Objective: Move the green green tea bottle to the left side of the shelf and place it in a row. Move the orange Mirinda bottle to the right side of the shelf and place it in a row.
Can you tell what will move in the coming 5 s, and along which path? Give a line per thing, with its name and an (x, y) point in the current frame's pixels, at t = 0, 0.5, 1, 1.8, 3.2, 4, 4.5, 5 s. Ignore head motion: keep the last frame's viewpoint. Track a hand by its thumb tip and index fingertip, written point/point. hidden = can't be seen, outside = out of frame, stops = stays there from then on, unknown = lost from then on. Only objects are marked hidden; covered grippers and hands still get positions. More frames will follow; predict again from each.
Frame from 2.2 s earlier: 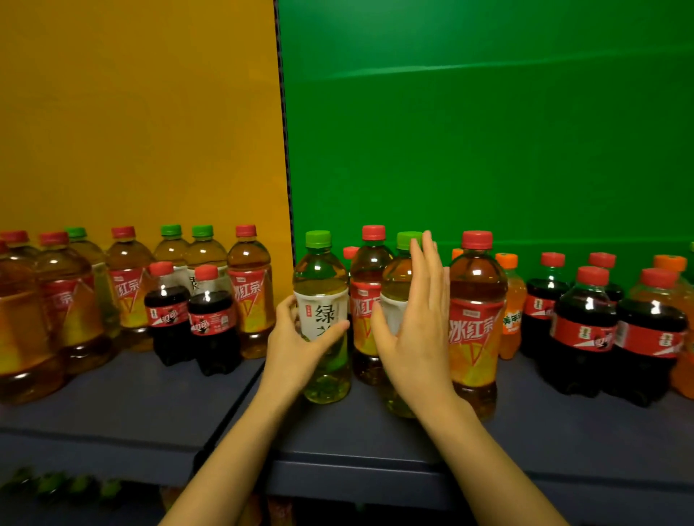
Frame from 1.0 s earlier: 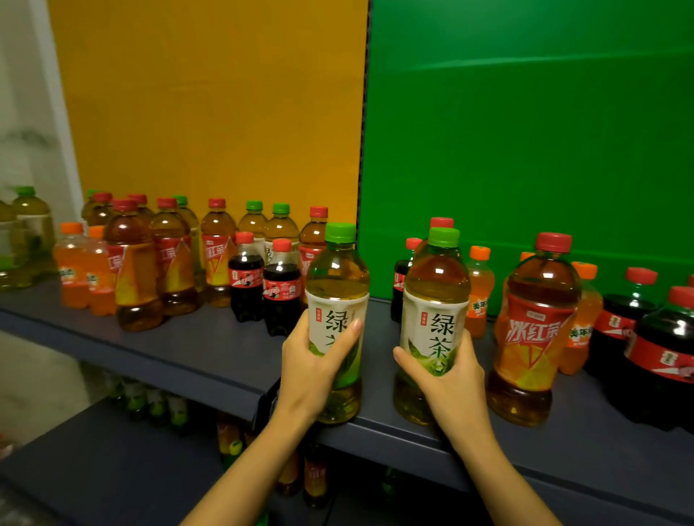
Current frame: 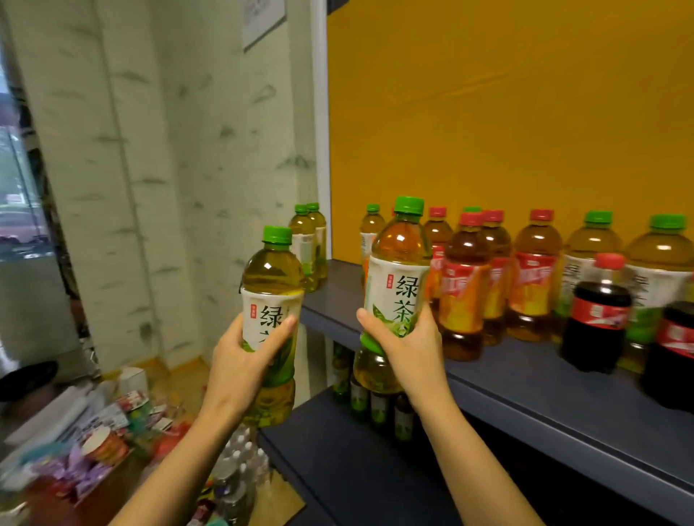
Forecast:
green tea bottle: (271, 325) (235, 265) (265, 247) (274, 238) hidden hidden hidden hidden
green tea bottle: (395, 296) (322, 259) (331, 255) (326, 251) stops
orange Mirinda bottle: (376, 278) (376, 278) (376, 278) (376, 278) (361, 284) outside hidden hidden
orange Mirinda bottle: (410, 287) (410, 287) (410, 287) (410, 287) (396, 310) hidden hidden hidden
left hand: (290, 324)/(285, 313) (250, 262)/(245, 256) (277, 247)/(272, 244) (258, 238)/(262, 230) (381, 298)/(375, 277) outside unknown
right hand: (356, 313)/(386, 285) (296, 267)/(325, 253) (309, 260)/(341, 251) (305, 256)/(335, 238) (375, 302)/(403, 297) unknown

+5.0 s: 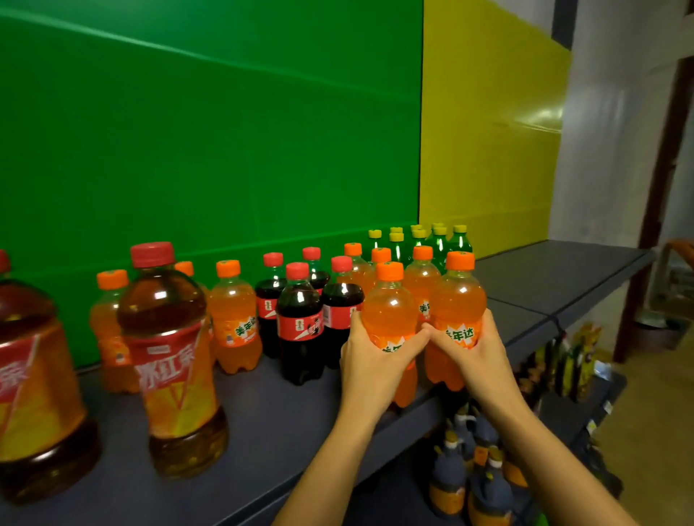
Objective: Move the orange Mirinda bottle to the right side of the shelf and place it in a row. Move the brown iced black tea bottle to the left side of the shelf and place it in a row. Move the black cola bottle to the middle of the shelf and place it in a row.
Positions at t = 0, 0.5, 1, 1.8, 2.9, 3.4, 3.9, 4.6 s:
orange Mirinda bottle: (390, 331) (409, 308) (411, 302) (389, 307) stops
orange Mirinda bottle: (457, 320) (454, 297) (451, 291) (413, 308) stops
iced black tea bottle: (27, 380) (27, 380) (27, 380) (27, 380) outside hidden outside outside
iced black tea bottle: (173, 360) (173, 360) (173, 360) (181, 359) outside outside outside hidden
left hand: (438, 334)/(389, 297) (436, 310)/(395, 294) (440, 309)/(381, 288) (107, 393)/outside outside unknown
right hand: (424, 325)/(450, 305) (438, 307)/(442, 289) (427, 311)/(446, 269) (159, 413)/(200, 316) outside outside outside unknown

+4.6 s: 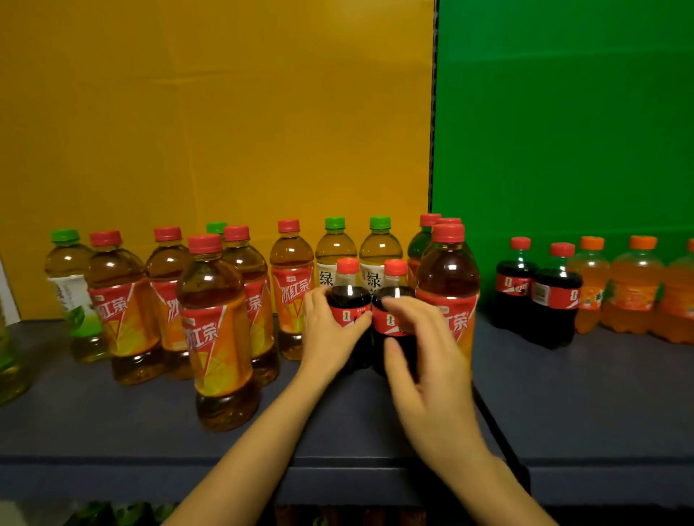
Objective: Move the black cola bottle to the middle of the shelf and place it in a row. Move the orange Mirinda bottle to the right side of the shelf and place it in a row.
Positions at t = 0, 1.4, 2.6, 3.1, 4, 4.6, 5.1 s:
small cola bottle: (348, 312) (322, 331) (600, 327) stops
small cola bottle: (395, 314) (391, 355) (664, 326) stops
orange Mirinda bottle: (589, 284) (589, 284) (589, 284) (589, 284) (585, 288) (605, 273) outside
orange Mirinda bottle: (679, 295) (679, 295) (679, 295) (679, 295) (684, 296) outside outside
left hand: (369, 311)/(334, 281) (355, 316)/(326, 287) (656, 315)/(596, 289) (693, 285)/(650, 240) (617, 267)/(588, 241) (630, 263)/(615, 237) outside
right hand: (383, 337)/(377, 298) (348, 355)/(377, 310) (649, 328)/(667, 298) outside outside/(670, 254) outside/(689, 223) outside

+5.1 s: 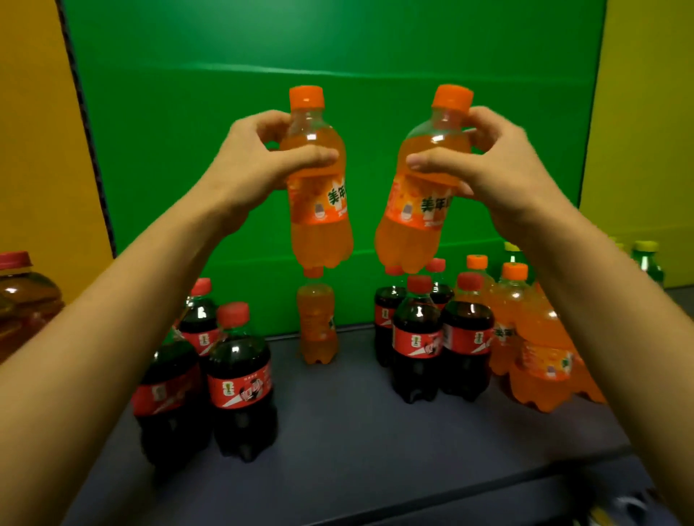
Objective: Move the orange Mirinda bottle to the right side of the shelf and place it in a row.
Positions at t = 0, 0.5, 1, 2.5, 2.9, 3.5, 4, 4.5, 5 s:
orange Mirinda bottle: (317, 179) (477, 346) (542, 364) (534, 354) stops
orange Mirinda bottle: (423, 182) (654, 330) (641, 358) (609, 349) (609, 349) (609, 349) (609, 349) (617, 331) (651, 330)
orange Mirinda bottle: (317, 317) (317, 317) (317, 317) (319, 313) (323, 319) (397, 320) (534, 360) (535, 354) (535, 346)
small cola bottle: (389, 320) (389, 320) (389, 320) (389, 320) (383, 311) (346, 277) (352, 314) stops
left hand: (338, 159)/(322, 134) (546, 330)/(492, 281) (637, 352)/(550, 295) (347, 304)/(293, 283) (348, 314)/(312, 311) (447, 332)/(394, 301) (605, 379)/(526, 329) (594, 363)/(519, 318) (582, 355)/(507, 308)
right hand: (404, 163)/(427, 124) (634, 317)/(654, 261) (605, 340)/(648, 304) (396, 276)/(379, 260) (387, 304)/(370, 282) (356, 268)/(345, 247) (654, 288)/(632, 242) (598, 362)/(638, 285) (655, 357)/(642, 284)

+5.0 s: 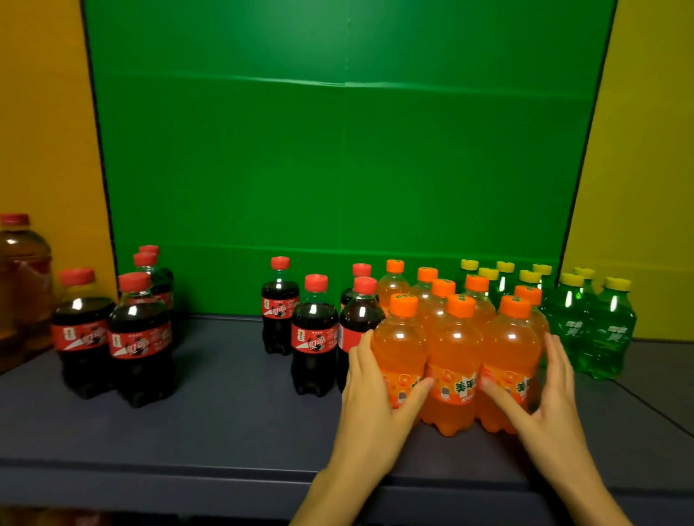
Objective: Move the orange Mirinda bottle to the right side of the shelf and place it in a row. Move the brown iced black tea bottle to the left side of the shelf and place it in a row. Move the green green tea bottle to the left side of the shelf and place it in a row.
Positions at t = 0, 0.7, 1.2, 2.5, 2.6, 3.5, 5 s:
left hand: (434, 376)/(382, 319) outside outside outside outside outside outside
right hand: (486, 389)/(545, 318) (194, 372)/(202, 342) outside outside outside outside outside

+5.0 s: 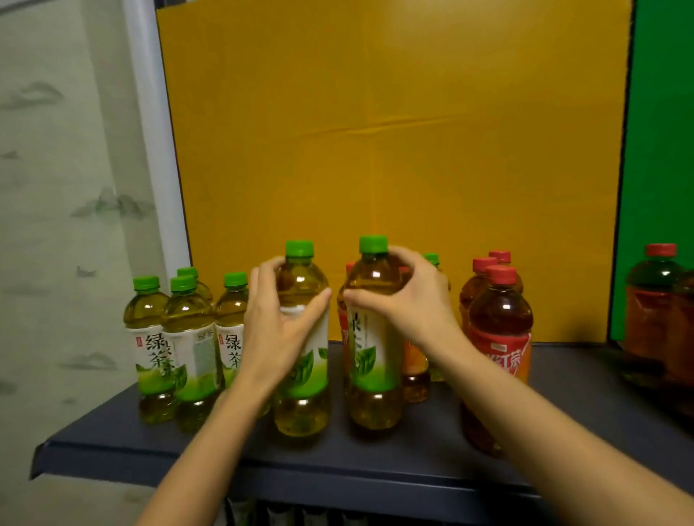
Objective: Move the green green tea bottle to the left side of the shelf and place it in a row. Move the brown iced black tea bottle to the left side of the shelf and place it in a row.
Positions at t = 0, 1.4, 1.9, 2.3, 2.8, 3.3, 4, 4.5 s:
green tea bottle: (300, 338) (293, 350) stops
green tea bottle: (374, 332) (347, 355) stops
iced black tea bottle: hidden (368, 319) (362, 284) (350, 196) (508, 173) (606, 344) (575, 343) (575, 343)
iced black tea bottle: hidden (407, 327) (401, 314) (398, 200) (632, 172) (670, 351) (638, 345) (638, 345)
left hand: (329, 290)/(296, 254) (374, 298)/(365, 286) (368, 287)/(363, 278) (366, 160)/(361, 141) (534, 95)/(517, 90) (679, 289)/(620, 265) (630, 326)/(571, 275) (388, 369)/(348, 346)
right hand: (342, 292)/(373, 244) (381, 321)/(424, 288) (375, 304)/(417, 270) (365, 195)/(415, 156) (591, 156)/(630, 120) (640, 337)/(660, 292) (634, 334)/(690, 282) (480, 357)/(465, 338)

